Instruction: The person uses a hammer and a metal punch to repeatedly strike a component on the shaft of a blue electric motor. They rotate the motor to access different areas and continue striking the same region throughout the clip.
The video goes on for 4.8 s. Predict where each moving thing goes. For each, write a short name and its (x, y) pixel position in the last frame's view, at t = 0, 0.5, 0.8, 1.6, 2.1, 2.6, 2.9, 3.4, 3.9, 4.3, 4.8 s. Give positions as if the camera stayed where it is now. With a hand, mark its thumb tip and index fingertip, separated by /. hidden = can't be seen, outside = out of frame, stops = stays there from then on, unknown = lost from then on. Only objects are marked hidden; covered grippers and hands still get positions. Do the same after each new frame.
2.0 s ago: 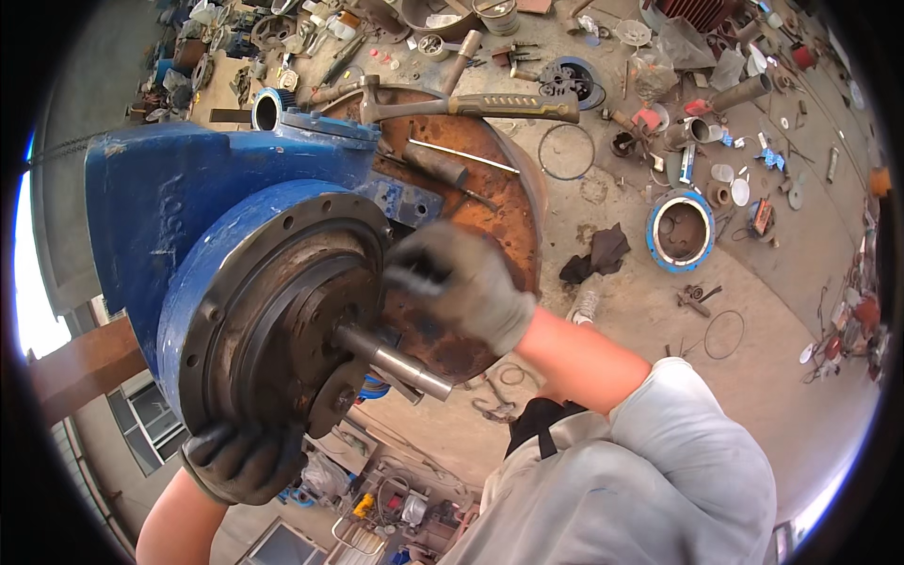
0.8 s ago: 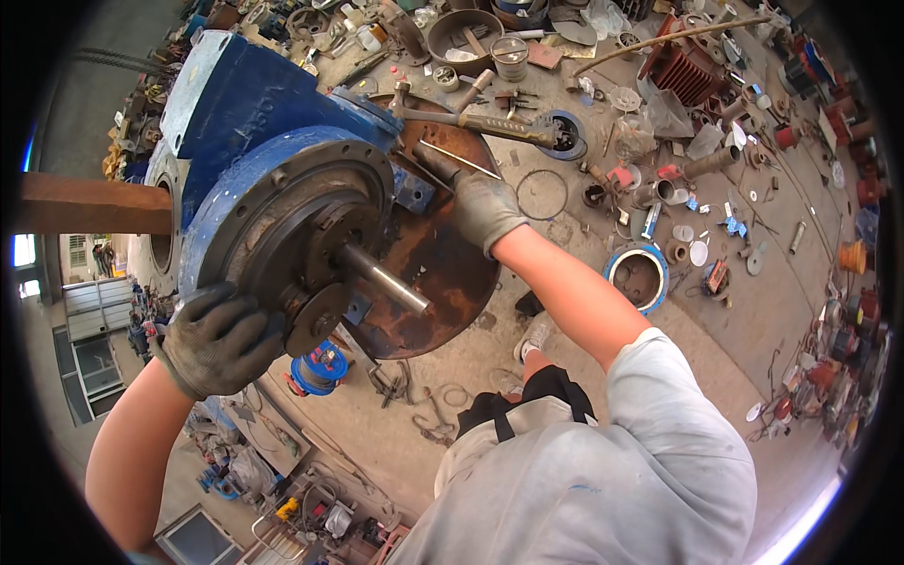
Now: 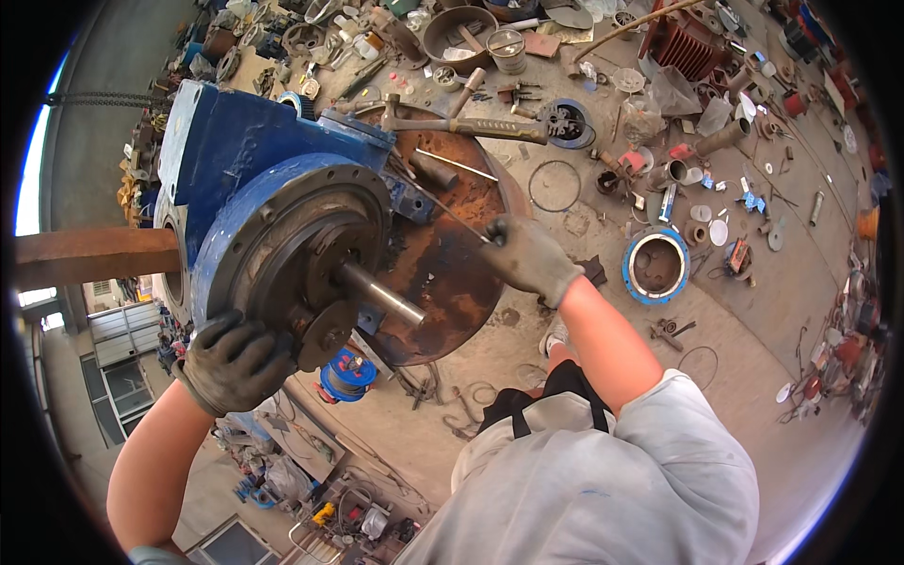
metal rod punch with looped handle: (459, 222) (576, 239) (518, 220) (482, 247) (481, 239) (481, 236) (478, 235) (474, 170) (623, 303) (709, 463) (577, 531)
left hand: (281, 363)/(282, 351) (279, 360)/(284, 351) (273, 362)/(282, 352) (279, 372)/(281, 355) (280, 377)/(279, 359) (274, 378)/(274, 361) (277, 371)/(277, 361) (269, 368)/(274, 356) (268, 362)/(273, 350) (283, 359)/(281, 345) (607, 472)/(596, 444)
right hand: (485, 247)/(492, 242) (563, 246)/(552, 253) (534, 252)/(494, 238) (521, 301)/(488, 282) (498, 274)/(469, 267) (495, 274)/(463, 270) (488, 267)/(460, 272) (515, 215)/(486, 217) (601, 291)/(589, 291) (726, 424)/(714, 413) (558, 443)/(561, 432)

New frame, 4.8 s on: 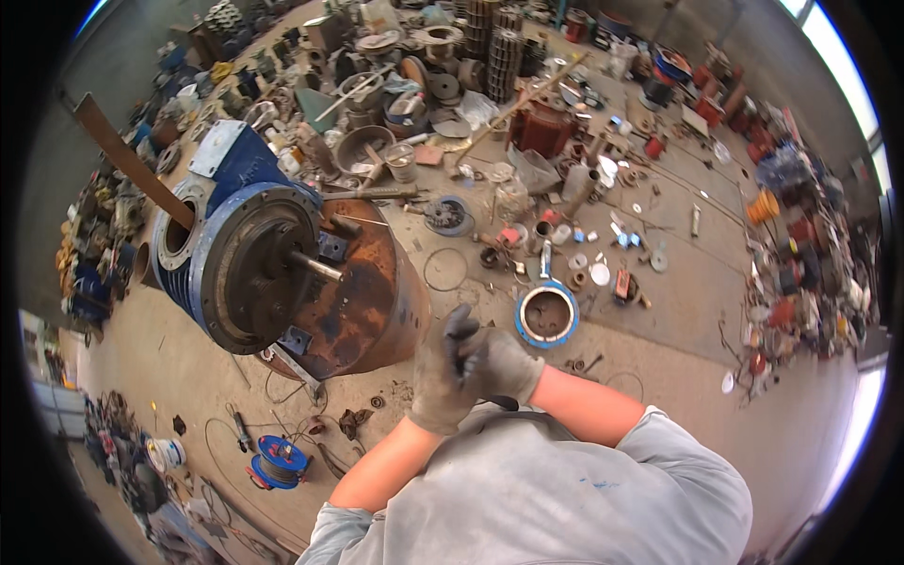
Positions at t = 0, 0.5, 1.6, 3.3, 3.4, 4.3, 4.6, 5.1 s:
metal rod punch with looped handle: (463, 353) (422, 321) (403, 180) (379, 168) stops
claw hammer: (364, 194) (364, 194) (374, 174) (477, 169) (477, 168) (469, 163) (443, 140) (429, 136)
left hand: (488, 352)/(461, 314) (437, 301)/(425, 287) (450, 158)/(426, 137) (395, 157)/(374, 150) (395, 157)/(374, 150) (392, 158)/(371, 152) stops
right hand: (453, 372)/(452, 362) (431, 245)/(430, 217) (407, 188)/(408, 178) (480, 169)/(472, 178) (480, 169)/(472, 178) (474, 163)/(465, 178) (448, 138)/(442, 170) (431, 134)/(427, 164)

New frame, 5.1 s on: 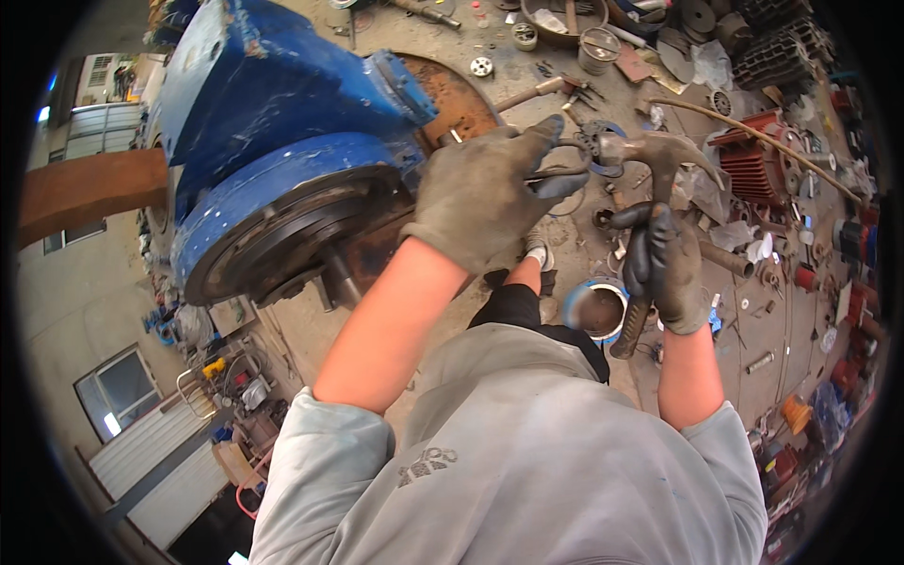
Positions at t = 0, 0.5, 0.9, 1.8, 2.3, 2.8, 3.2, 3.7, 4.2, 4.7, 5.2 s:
metal rod punch with looped handle: (534, 175) (531, 169) (531, 170) (537, 177) (535, 181) (530, 181) (528, 186) (499, 251) (542, 320) (532, 331) (635, 328)
claw hammer: (657, 219) (661, 215) (662, 216) (678, 229) (681, 234) (647, 241) (681, 230) (676, 268) (674, 330) (651, 346) (649, 375)
left hand: (569, 182)/(552, 124) (564, 177)/(546, 116) (563, 175)/(544, 116) (564, 184)/(549, 132) (566, 187)/(553, 131) (560, 188)/(551, 130) (561, 189)/(551, 135) (639, 281)/(647, 225) (637, 343)/(644, 294) (618, 335)/(618, 290) (637, 345)/(681, 317)
right hand: (663, 203)/(618, 223) (666, 197)/(625, 219) (669, 195)/(628, 218) (688, 211)/(648, 227) (692, 219)/(652, 232) (650, 223)/(615, 247) (678, 211)/(639, 235) (686, 246)/(658, 262) (669, 334)/(665, 323) (650, 341)/(643, 336) (645, 346)/(640, 344)

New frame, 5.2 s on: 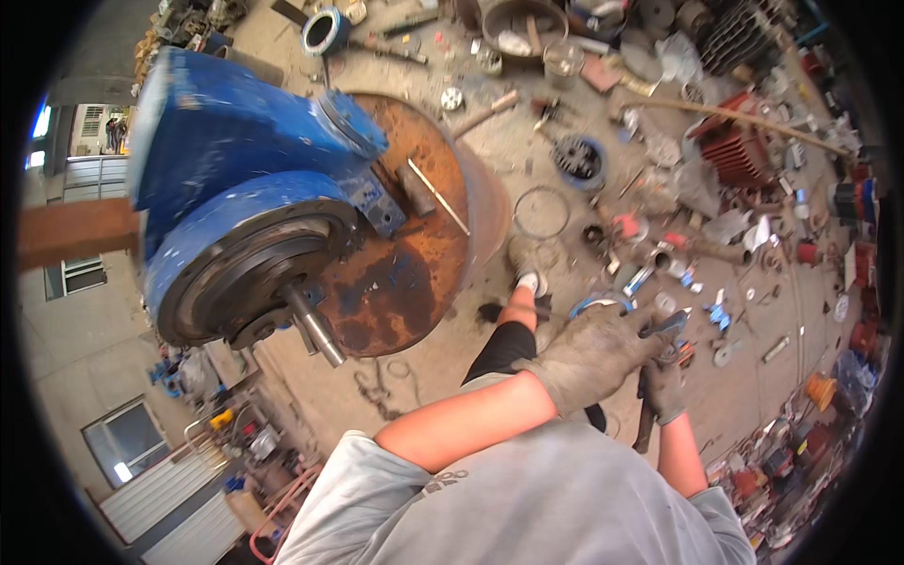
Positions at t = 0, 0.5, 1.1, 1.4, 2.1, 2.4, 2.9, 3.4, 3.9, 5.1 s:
metal rod punch with looped handle: (621, 336) (470, 133) (436, 168) stops
claw hammer: (654, 384) (684, 405) (703, 379) (684, 372) (677, 370) (631, 351) (455, 430) (377, 397) (312, 299) (296, 322)
left hand: (627, 354)/(673, 316) (517, 164)/(537, 164) (454, 290)/(453, 270) (350, 355)/(330, 303) (316, 308)/(299, 276) (396, 354)/(429, 331) (443, 468)/(448, 421) (345, 394)/(362, 387) (283, 282)/(300, 278) (259, 315)/(275, 323)
right hand: (646, 354)/(641, 353) (691, 391)/(685, 397) (691, 377)/(685, 387) (669, 367)/(670, 377) (666, 369)/(664, 375) (618, 388)/(624, 369) (473, 468)/(466, 441) (518, 431)/(528, 406) (526, 461)/(534, 453) (522, 509)/(542, 519)

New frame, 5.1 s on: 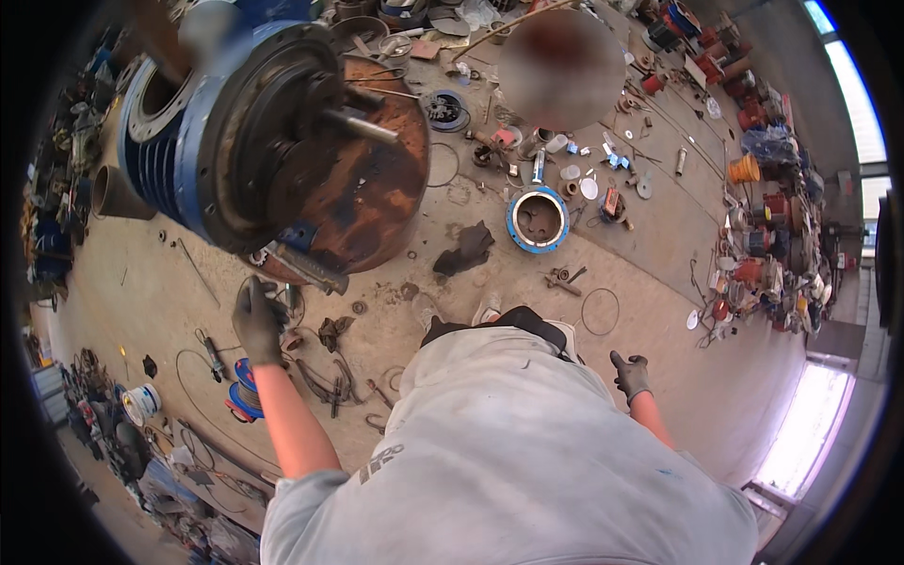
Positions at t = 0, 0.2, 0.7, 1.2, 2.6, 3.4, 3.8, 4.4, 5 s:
small metal bearing ring: hidden hidden hidden hidden (450, 198) (352, 137) (334, 118) (341, 108) (343, 106)
left hand: (256, 276)/(275, 287) (344, 299)/(354, 306) (397, 385)/(395, 384) (392, 438)/(393, 444) (185, 310)/(178, 288) (171, 146)/(152, 146) (177, 142)/(159, 139) (199, 129)/(174, 120) (205, 131)/(178, 121)
right hand: (612, 354)/(634, 357) (607, 330)/(646, 324) (487, 312)/(488, 304) (442, 292)/(434, 285) (459, 207)/(446, 179) (351, 155)/(355, 121) (328, 135)/(343, 110) (332, 130)/(336, 98) (328, 117)/(341, 113)

